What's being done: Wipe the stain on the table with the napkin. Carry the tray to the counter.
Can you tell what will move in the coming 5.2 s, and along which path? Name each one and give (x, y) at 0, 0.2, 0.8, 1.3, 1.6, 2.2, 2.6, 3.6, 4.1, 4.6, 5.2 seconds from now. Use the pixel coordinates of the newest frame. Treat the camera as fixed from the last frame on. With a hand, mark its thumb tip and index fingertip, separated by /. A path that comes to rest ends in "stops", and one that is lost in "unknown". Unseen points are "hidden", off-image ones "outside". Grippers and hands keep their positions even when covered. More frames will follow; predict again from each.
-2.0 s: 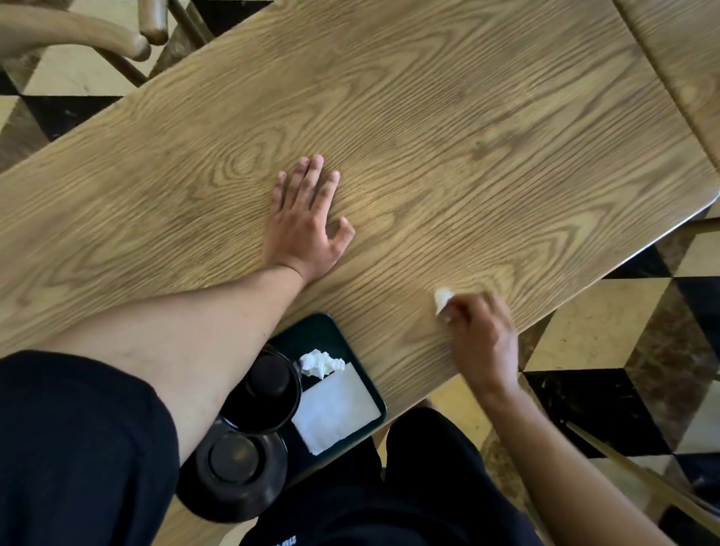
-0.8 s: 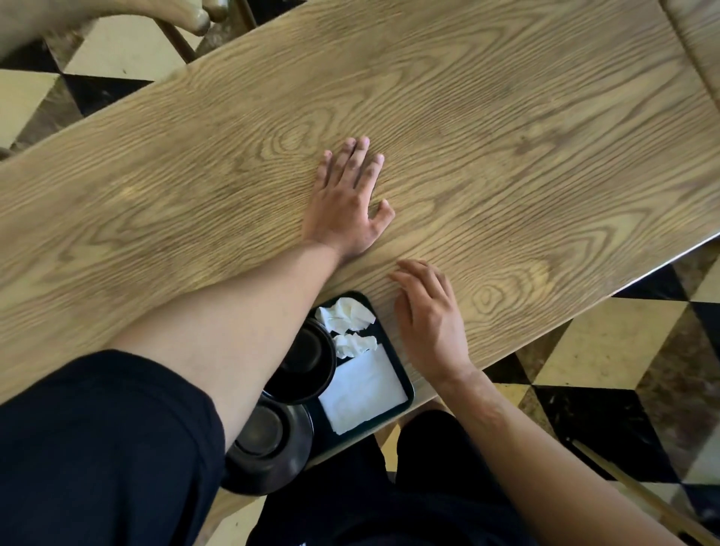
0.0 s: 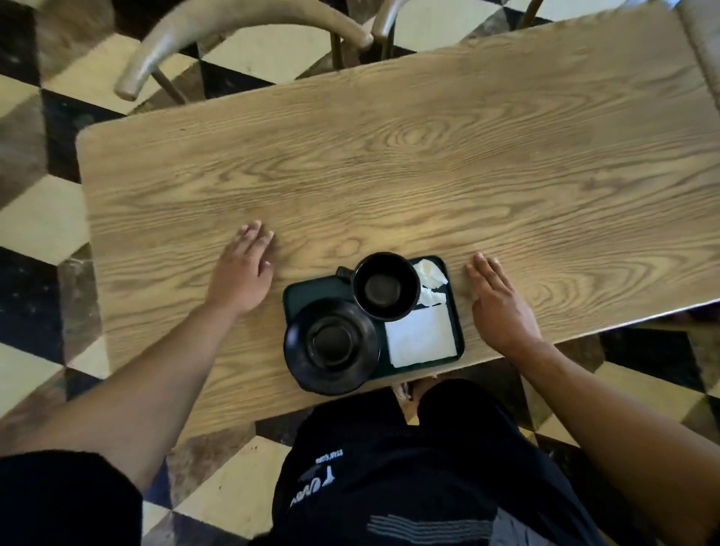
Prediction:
crumpled white napkin: (430, 274) (430, 274) (430, 274) (430, 274) (430, 274) (430, 271) (428, 273) (427, 272) (403, 279) (331, 328) (208, 422)
dark green tray with dishes: (374, 322) (374, 322) (374, 322) (374, 322) (374, 322) (373, 320) (373, 321) (372, 324) (359, 342) (323, 400) (232, 481)
left hand: (266, 261)/(266, 232) (259, 319)/(253, 285) (328, 426)/(309, 399) (333, 430)/(339, 445) (284, 382)/(292, 391) (281, 316)/(291, 320) (283, 314)/(293, 318) (277, 321)/(285, 322) (264, 366)/(272, 368) (241, 475)/(251, 468) outside
right hand: (485, 301)/(473, 261) (490, 327)/(482, 283) (472, 405)/(463, 384) (458, 415)/(455, 413) (474, 351)/(475, 370) (454, 288)/(444, 302) (448, 289)/(442, 305) (452, 283)/(439, 300) (424, 285)/(415, 299) (357, 315)/(352, 328) (239, 393)/(246, 406)

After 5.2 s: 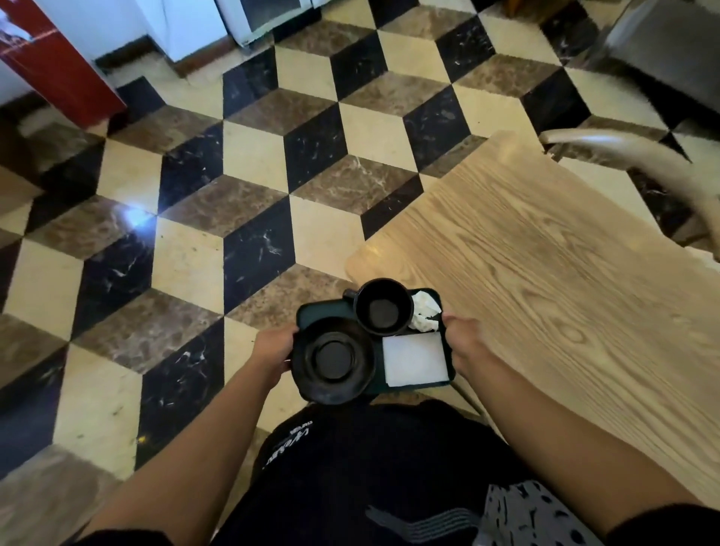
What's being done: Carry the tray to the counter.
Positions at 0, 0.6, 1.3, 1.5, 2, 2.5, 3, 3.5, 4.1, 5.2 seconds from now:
crumpled white napkin: (425, 305) (322, 264) (290, 182) (294, 153) (333, 106) (370, 68) (406, 49) (462, 20) outside outside
dark green tray with dishes: (374, 343) (280, 306) (253, 220) (256, 189) (292, 133) (327, 84) (364, 58) (418, 28) outside outside
left hand: (300, 332)/(302, 338) (210, 298)/(212, 301) (190, 206)/(189, 211) (196, 174)/(196, 178) (246, 114)/(244, 118) (292, 54)/(289, 65) (336, 29)/(332, 37) outside/(390, 0) outside outside
right hand: (439, 315)/(433, 324) (342, 282)/(336, 285) (311, 195)/(306, 201) (313, 167)/(309, 172) (348, 123)/(339, 126) (379, 85)/(373, 90) (409, 73)/(404, 66) (465, 40)/(458, 45) (539, 7)/(530, 12) outside

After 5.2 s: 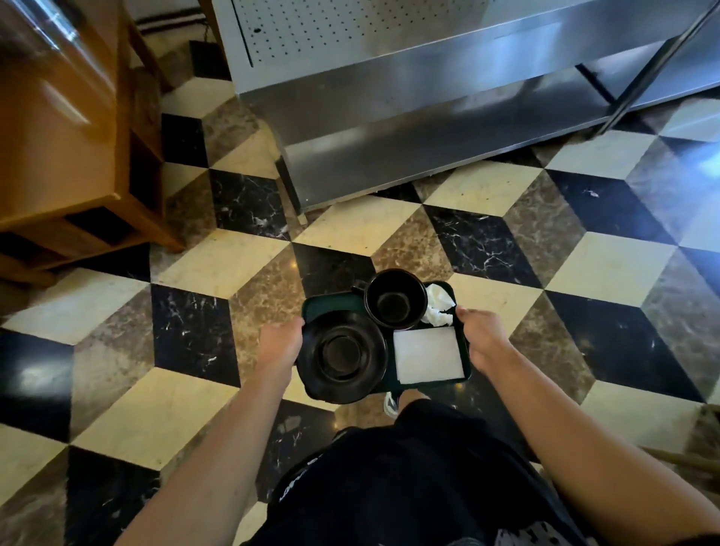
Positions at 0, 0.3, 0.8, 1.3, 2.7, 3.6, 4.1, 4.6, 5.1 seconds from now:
crumpled white napkin: (439, 297) (445, 228) (446, 137) (433, 59) outside (368, 2) stops
dark green tray with dishes: (384, 339) (398, 268) (404, 171) (391, 91) (348, 2) (340, 26) stops
left hand: (302, 323)/(301, 334) (321, 256)/(324, 260) (332, 162)/(338, 170) (323, 77)/(328, 86) (293, 6)/(295, 6) (288, 23)/(295, 33) (288, 30)/(295, 35) (289, 33)/(296, 39) (294, 34)/(300, 46)
right hand: (455, 308)/(447, 315) (459, 233)/(451, 242) (460, 141)/(455, 149) (444, 63)/(437, 72) outside (378, 3)/(375, 12) (380, 6)/(380, 18) (380, 8)/(380, 19) (382, 15)/(381, 23)

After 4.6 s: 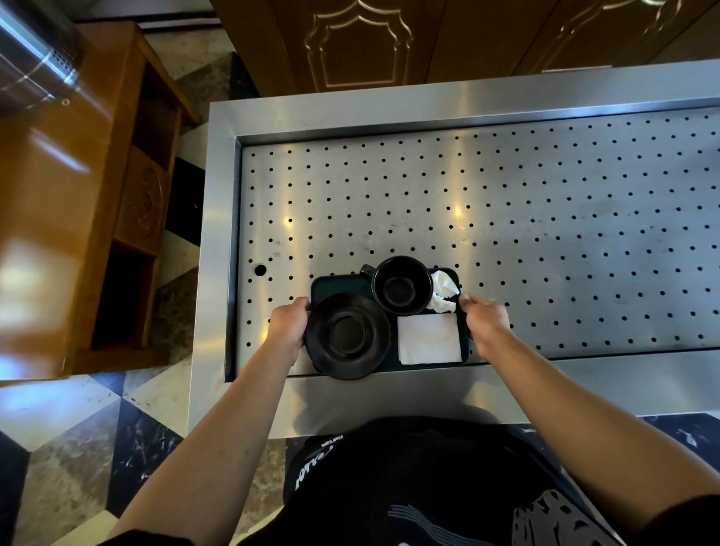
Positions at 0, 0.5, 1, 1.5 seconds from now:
left hand: (306, 302)/(315, 309) (309, 322)/(317, 330) (304, 364)/(311, 367) (324, 461)/(320, 435)
right hand: (465, 294)/(461, 296) (464, 310)/(461, 309) (468, 340)/(464, 327) (439, 433)/(450, 403)

